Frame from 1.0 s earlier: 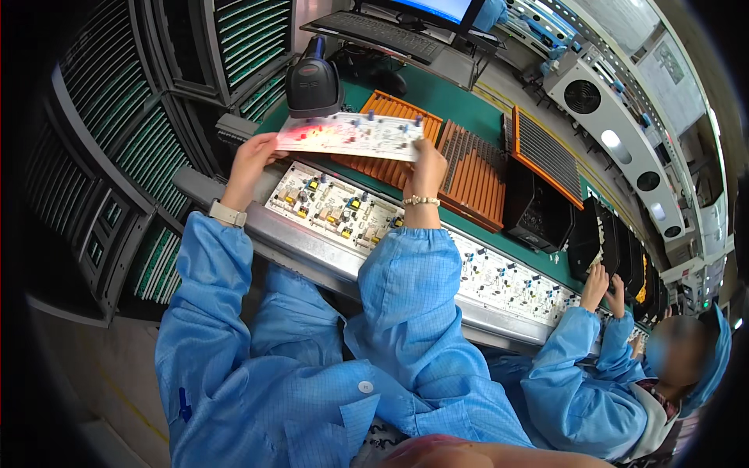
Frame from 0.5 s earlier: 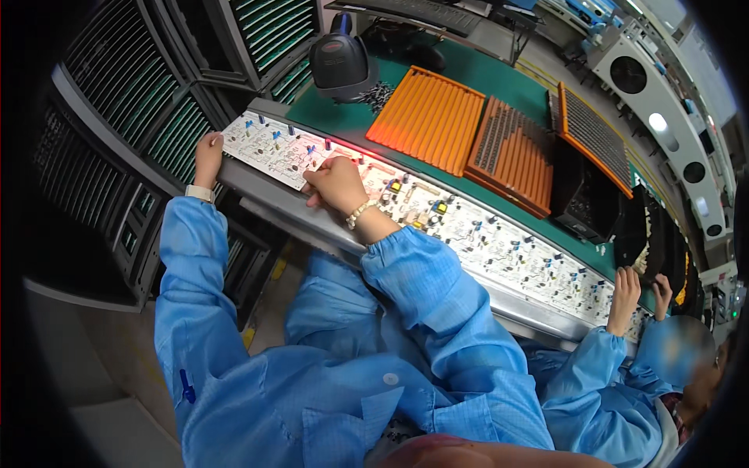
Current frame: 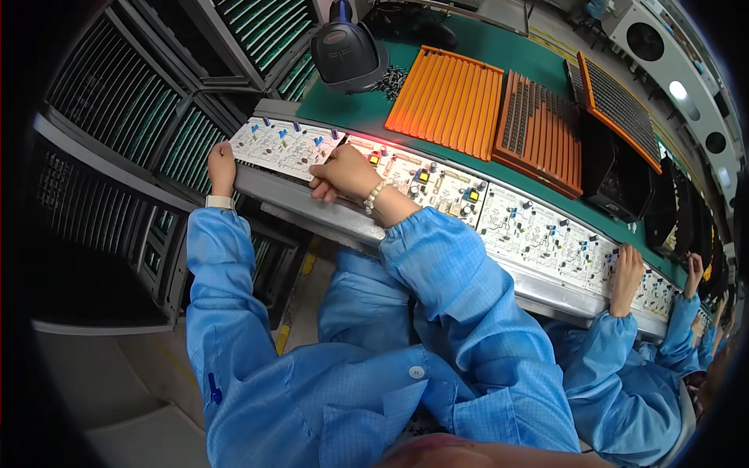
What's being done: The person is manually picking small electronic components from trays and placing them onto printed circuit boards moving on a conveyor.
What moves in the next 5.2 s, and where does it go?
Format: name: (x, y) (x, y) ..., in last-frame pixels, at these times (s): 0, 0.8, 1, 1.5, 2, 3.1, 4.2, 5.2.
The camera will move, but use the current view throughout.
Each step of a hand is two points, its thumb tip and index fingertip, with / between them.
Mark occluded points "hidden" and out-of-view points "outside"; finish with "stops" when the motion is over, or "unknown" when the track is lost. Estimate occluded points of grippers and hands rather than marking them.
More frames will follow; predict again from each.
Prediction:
left hand: (226, 142)/(227, 141) (227, 145)/(226, 144) (227, 147)/(226, 145) (225, 144)/(223, 142) (234, 137)/(229, 141) (234, 137)/(230, 150) (233, 138)/(230, 144) (243, 139)/(241, 151)
right hand: (309, 169)/(317, 178) (305, 173)/(321, 179) (304, 176)/(321, 179) (286, 168)/(293, 162) (513, 221)/(510, 193) (584, 148)/(587, 156) (599, 161)/(606, 170) (383, 97)/(399, 102)

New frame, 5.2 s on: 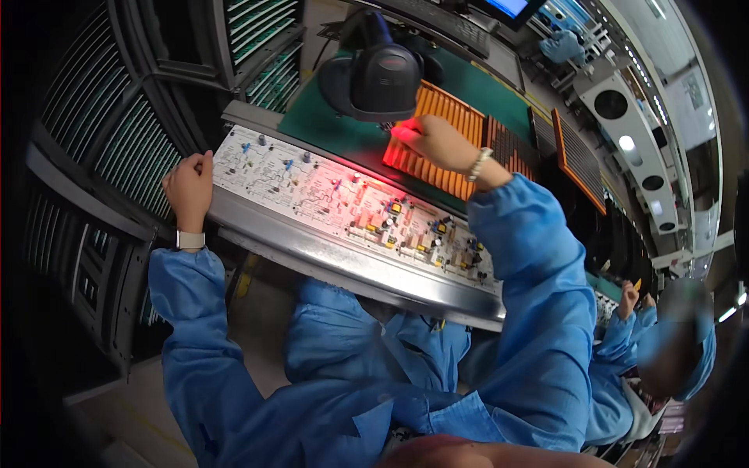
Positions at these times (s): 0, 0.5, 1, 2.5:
right hand: (397, 134)/(407, 140) (332, 123)/(345, 122) (324, 130)/(339, 120) (477, 152)/(474, 146)

